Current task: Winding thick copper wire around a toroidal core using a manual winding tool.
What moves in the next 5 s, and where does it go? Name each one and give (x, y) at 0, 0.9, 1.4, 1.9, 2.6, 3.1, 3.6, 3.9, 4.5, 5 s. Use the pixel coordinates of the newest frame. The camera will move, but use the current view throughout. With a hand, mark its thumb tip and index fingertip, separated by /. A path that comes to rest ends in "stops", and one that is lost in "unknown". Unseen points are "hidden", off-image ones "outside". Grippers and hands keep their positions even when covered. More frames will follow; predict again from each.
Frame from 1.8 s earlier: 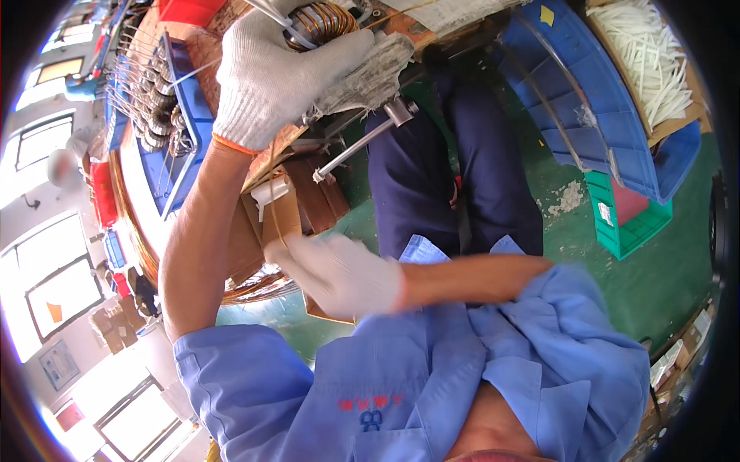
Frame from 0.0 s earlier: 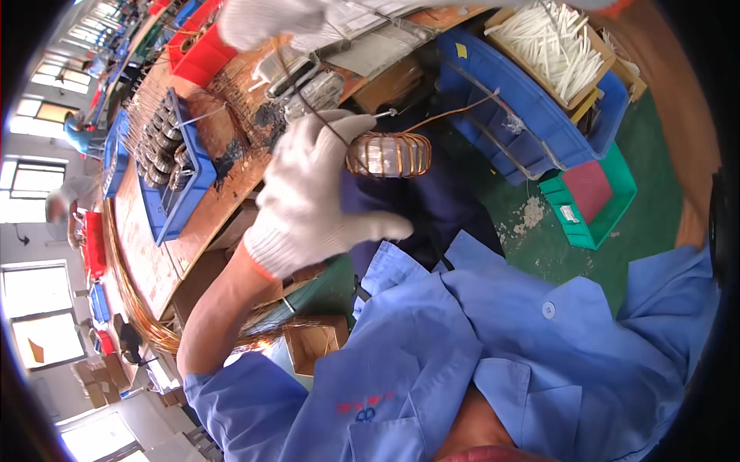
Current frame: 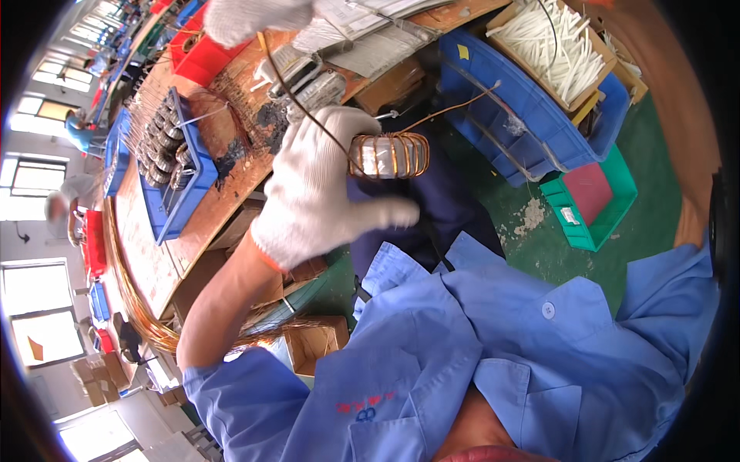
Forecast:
toroidal core with copper windings: (388, 155) (294, 70) (296, 78) (293, 79) (288, 91) (289, 82) (287, 85) stops
thick copper wire strand: (298, 102) (231, 51) (229, 68) (224, 78) (227, 77) (219, 87) (212, 85) (209, 78) (196, 110) (186, 140)
metal vise handle: (387, 114) (362, 136) (355, 142) (373, 112) (326, 158) (355, 144) stops
left hand: (402, 196)/(361, 124) (289, 61)/(287, 66) (286, 79)/(281, 76) (270, 76)/(273, 74) (270, 74)/(279, 70) (265, 87)/(268, 75) (268, 90)/(268, 77) (269, 87)/(280, 87) (209, 121)/(246, 144) (187, 175)/(215, 209)
right hand: (332, 35)/(330, 21) (341, 161)/(321, 142) (370, 153)/(367, 129) (391, 115)/(380, 97) (351, 171)/(329, 157) (368, 152)/(367, 141) (349, 69)/(342, 62) (363, 27)/(363, 26) outside (412, 7)/(415, 24)

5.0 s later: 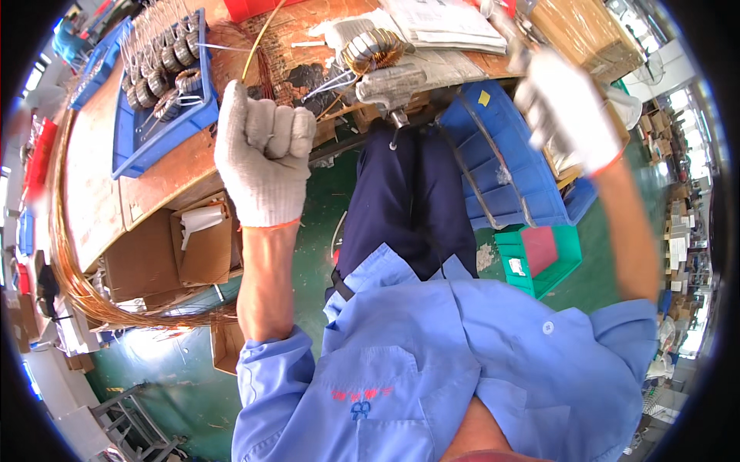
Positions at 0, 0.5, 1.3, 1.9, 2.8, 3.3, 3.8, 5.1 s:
thick copper wire strand: (257, 44) (426, 119) (445, 70) (268, 41) hidden hidden (419, 128) (285, 234)
tape-wrapped winding hook tool: (512, 40) (318, 33) (371, 7) (411, 139) (428, 154) (389, 70) (482, 240) (390, 71)
left hand: (228, 86)/(243, 145) (379, 156)/(392, 187) (420, 134)/(392, 191) (240, 58)/(246, 124) outside/(228, 12) outside outside outside
right hand: (531, 59)/(516, 69) outside/(276, 17) outside (374, 172)/(370, 168) (443, 183)/(429, 163) (407, 90)/(399, 108) (488, 270)/(487, 277) (405, 98)/(398, 120)

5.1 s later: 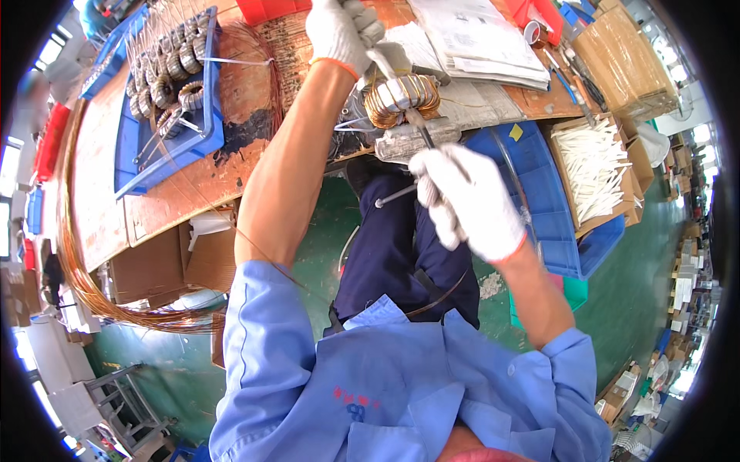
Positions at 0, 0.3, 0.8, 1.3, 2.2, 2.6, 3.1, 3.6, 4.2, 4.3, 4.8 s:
thick copper wire strand: (289, 277) (238, 244) (450, 356) (250, 324) (402, 382) (334, 430) (241, 361) (144, 234) (269, 424) (184, 203) (435, 152)
tape-wrapped winding hook tool: (419, 122) (451, 224) (423, 456) (425, 164) (450, 399) (445, 450) (437, 223) (438, 213) (410, 361) (431, 229) (458, 292)
left hand: outside outside (361, 88)/(342, 53) outside (414, 160)/(327, 116) (395, 168)/(349, 130) outside outside outside outside outside/(280, 14)
right hand: (432, 161)/(420, 182) (455, 268)/(456, 283) outside/(459, 451) (431, 196)/(415, 223) (463, 427)/(467, 420) (468, 458)/(474, 448) (450, 266)/(433, 290) (448, 258)/(440, 279) (463, 393)/(455, 398) (440, 274)/(425, 299) (464, 332)/(453, 350)

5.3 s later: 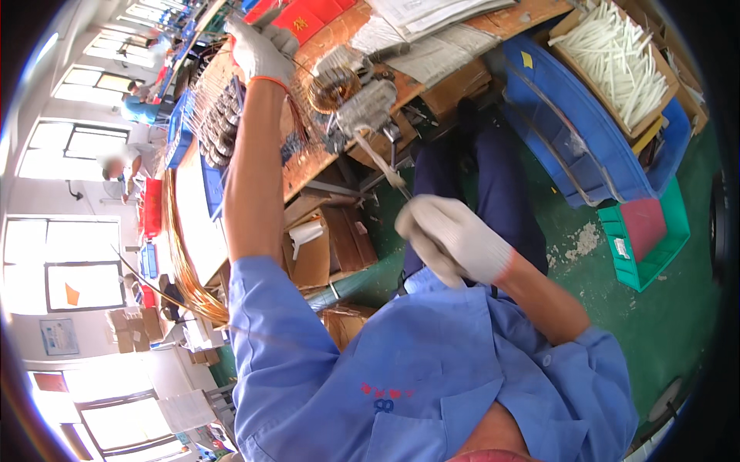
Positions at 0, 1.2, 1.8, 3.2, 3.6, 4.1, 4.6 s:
thick copper wire strand: (173, 300) (253, 16) (223, 91) hidden (445, 187) (462, 12) (375, 184)
tape-wrapped winding hook tool: (395, 179) hidden (344, 128) (391, 160) (510, 290) (362, 133) (460, 264)
left hand: (230, 21)/(280, 12) (274, 20)/(307, 22) (282, 40)/(310, 42) (498, 169)/(526, 115) (406, 162)/(400, 108) (273, 0)/(295, 12) (387, 126)/(370, 85)
right hand: (419, 213)/(409, 240) (380, 253)/(386, 273) (362, 138)/(346, 167) (389, 136)/(377, 166) (537, 317)/(532, 344) (380, 149)/(374, 182) (488, 287)/(485, 321)

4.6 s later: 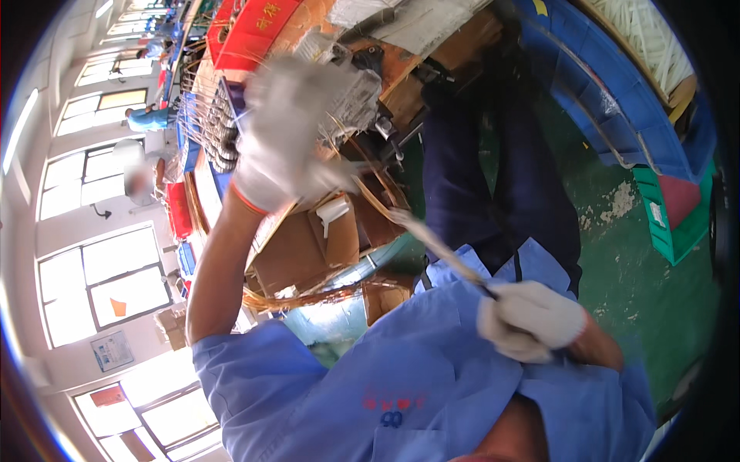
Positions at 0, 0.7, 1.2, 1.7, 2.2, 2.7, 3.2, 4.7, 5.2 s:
thick copper wire strand: (372, 194) (456, 209) (502, 218) (249, 3) (443, 294) (293, 62) (329, 23) (301, 55) (250, 16)
tape-wrapped winding hook tool: (472, 277) (327, 134) (533, 244) (322, 137) (513, 232) (318, 130) (320, 133) (315, 134) (334, 138)
left hand: (368, 137)/(341, 85) (245, 29)/(274, 37) (411, 56)/(373, 50) (255, 41)/(271, 57) (417, 131)/(411, 108) outside/(270, 16) outside outside/(269, 16) (267, 58)/(278, 69)
right hand: (500, 305)/(495, 339) (344, 143)/(336, 180) (540, 278)/(534, 309) (342, 168)/(329, 204) (529, 272)/(526, 292) (337, 154)/(319, 190) (341, 155)/(328, 191) (341, 153)/(325, 186) (363, 181)/(361, 209)

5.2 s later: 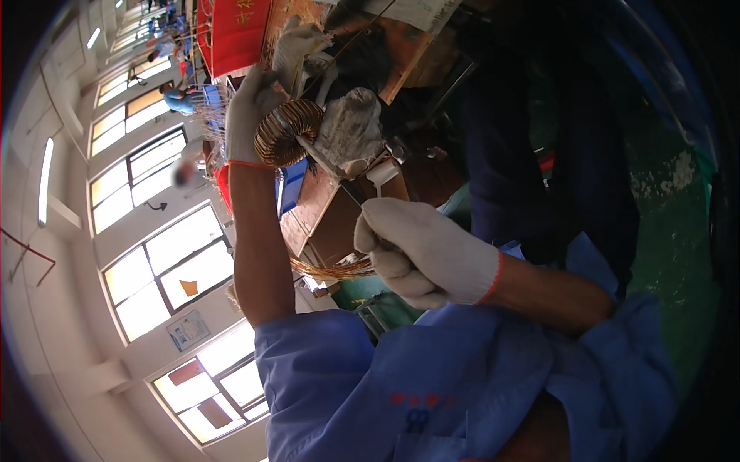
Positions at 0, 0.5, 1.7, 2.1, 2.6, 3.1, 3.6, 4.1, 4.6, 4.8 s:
toroidal core with copper windings: (289, 132) (289, 132) (289, 132) (289, 132) (289, 132) (276, 145) (280, 276) (378, 279) (399, 280) (301, 246)
thick copper wire strand: (206, 40) hidden (203, 56) (383, 175) (383, 175) (384, 167) (336, 260) (381, 238) (324, 182) (244, 233)
tape-wrapped winding hook tool: (338, 174) (509, 260) (340, 178) (504, 264) (329, 9) hidden hidden hidden hidden hidden
metal vise handle: (416, 151) (416, 151) (416, 151) (416, 151) (416, 151) (396, 145) (387, 164) stops
left hand: (252, 69)/(269, 76) (414, 46)/(385, 52) (247, 66)/(273, 84) (307, 141)/(302, 92) (325, 131)/(302, 91) (309, 141)/(279, 106) (331, 244)/(261, 218) (413, 278)/(393, 232) (397, 249)/(410, 206) (306, 206)/(293, 177)
right hand: (379, 220)/(378, 255) (532, 280)/(534, 311) (373, 211)/(356, 248) (557, 281)/(544, 309) (447, 68)/(440, 51) (431, 115)/(446, 90) (353, 315)/(330, 319) (258, 221)/(278, 220) (241, 301)/(277, 273) (423, 270)/(438, 266)

